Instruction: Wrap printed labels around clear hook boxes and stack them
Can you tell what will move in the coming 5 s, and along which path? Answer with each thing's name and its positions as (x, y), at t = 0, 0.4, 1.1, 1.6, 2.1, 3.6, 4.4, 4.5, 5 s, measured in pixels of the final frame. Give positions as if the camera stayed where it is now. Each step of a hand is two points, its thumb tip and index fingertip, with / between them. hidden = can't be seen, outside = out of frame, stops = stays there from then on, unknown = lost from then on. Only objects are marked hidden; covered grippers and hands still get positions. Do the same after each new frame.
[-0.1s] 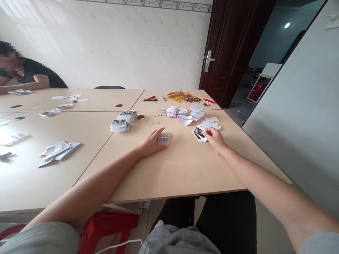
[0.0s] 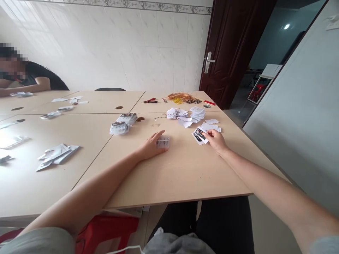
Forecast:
black printed label: (201, 134) (182, 124) (172, 108) (172, 111) (174, 111) (177, 121) stops
left hand: (166, 145)/(165, 133) (165, 151)/(165, 135) (182, 127)/(176, 125) (176, 136)/(177, 129) (181, 127)/(181, 133) (182, 141)/(176, 136) (181, 142)/(178, 139) (182, 142)/(178, 139) (183, 141)/(176, 136)
right hand: (200, 133)/(201, 131) (186, 129)/(186, 128) (187, 134)/(189, 124) (182, 132)/(182, 127) (186, 134)/(187, 132) (188, 141)/(185, 140) stops

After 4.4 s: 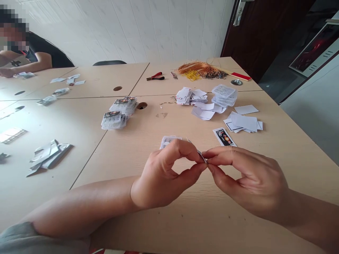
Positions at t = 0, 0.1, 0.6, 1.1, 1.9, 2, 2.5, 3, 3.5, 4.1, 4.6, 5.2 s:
clear plastic hook box: (168, 142) (168, 142) (168, 142) (168, 142) (168, 142) (168, 142) (168, 142) (168, 142) (168, 142) (173, 149) (192, 163) hidden
black printed label: (202, 157) (203, 157) (202, 156) (203, 159) (202, 155) (202, 154) (202, 149) (199, 162) (208, 166) (210, 160) (225, 184) hidden
left hand: (202, 164)/(196, 163) (203, 164)/(195, 162) (204, 165)/(193, 157) (203, 165)/(195, 159) (199, 164)/(194, 145) (198, 163)/(194, 143) (195, 154)/(188, 137) (186, 154)/(188, 134) (203, 149)/(201, 149) (176, 161)/(176, 143) (181, 173)/(234, 118) (208, 116)/(218, 95)
right hand: (213, 162)/(207, 168) (214, 162)/(209, 171) (213, 160)/(207, 164) (213, 162)/(208, 170) (209, 162)/(205, 165) (209, 160)/(205, 164) (208, 155)/(211, 162) (210, 153)/(207, 140) (203, 155)/(204, 147) (208, 149)/(202, 147) (209, 167)/(207, 173) unknown

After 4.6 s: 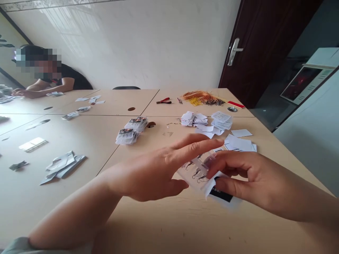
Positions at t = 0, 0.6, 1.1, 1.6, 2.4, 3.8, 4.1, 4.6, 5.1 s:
clear plastic hook box: (197, 171) (212, 143) (216, 148) (216, 150) (212, 149) (208, 152) stops
black printed label: (221, 191) (257, 162) (238, 174) (239, 166) (235, 165) (234, 166) (233, 166) stops
left hand: (187, 183)/(224, 142) (207, 140)/(213, 127) (218, 150)/(233, 128) (221, 154)/(234, 133) (225, 152)/(240, 136) (225, 154)/(231, 142) stops
right hand: (209, 177)/(208, 183) (251, 151)/(244, 155) (243, 161)/(234, 163) (243, 158)/(237, 155) (239, 164)/(232, 157) (239, 163)/(231, 152) (237, 164)/(231, 154) stops

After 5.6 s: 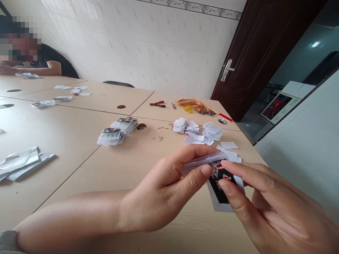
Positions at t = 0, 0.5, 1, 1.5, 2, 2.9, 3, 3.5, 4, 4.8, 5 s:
clear plastic hook box: (203, 165) (203, 164) (197, 169) (197, 173) (197, 169) (193, 164) (193, 165) (191, 162) (192, 165) (191, 155) (192, 156)
black printed label: (221, 181) (220, 181) (216, 177) (214, 184) (211, 182) (208, 171) (207, 171) (203, 162) (196, 161) (193, 148) (195, 149)
white label backing paper: hidden hidden hidden hidden hidden hidden hidden hidden hidden (217, 219) (212, 211)
left hand: (217, 166)/(225, 158) (214, 164)/(225, 158) (207, 158)/(215, 142) (214, 159)/(216, 154) (216, 164)/(212, 161) (210, 161)/(205, 151) (210, 160)/(206, 149) (201, 156)/(203, 142) (193, 146)/(203, 138) (203, 150)/(198, 132) (204, 154)/(199, 136)
right hand: (227, 178)/(221, 169) (223, 175)/(220, 164) (226, 176)/(223, 164) (222, 176)/(214, 167) (220, 178)/(218, 168) (225, 173)/(215, 174) (224, 172)/(214, 176) (228, 169)/(222, 177) (228, 171)/(223, 182) (235, 184)/(213, 178) (233, 182)/(205, 165)

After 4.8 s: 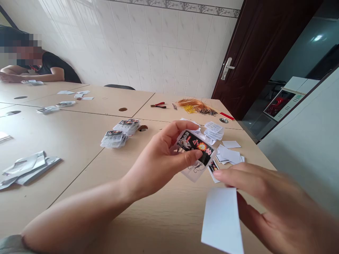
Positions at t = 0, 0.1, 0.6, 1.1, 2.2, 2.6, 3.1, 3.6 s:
clear plastic hook box: (193, 155) (195, 156) (194, 156) (197, 160) (112, 137) stops
black printed label: (195, 147) (197, 149) (197, 149) (199, 155) (112, 134) stops
black printed label: (214, 170) (214, 170) (214, 170) (214, 170) (214, 170) (214, 170) (215, 171) (197, 189)
white label backing paper: (222, 219) (217, 212) (213, 211) (213, 215) (200, 173) (201, 138) (198, 138) (198, 138)
left hand: (205, 149)/(199, 132) (207, 153)/(201, 135) (205, 153)/(203, 136) (202, 161)/(199, 144) (119, 129)/(115, 121) (152, 155)/(156, 144) (155, 160)/(161, 148) (167, 177)/(173, 163)
right hand: (239, 184)/(217, 178) (237, 181)/(208, 164) (237, 183)/(207, 166) (225, 191)/(218, 204) (205, 165)/(204, 175) (201, 137)/(203, 135) (209, 168)/(209, 162) (212, 143)/(211, 133)

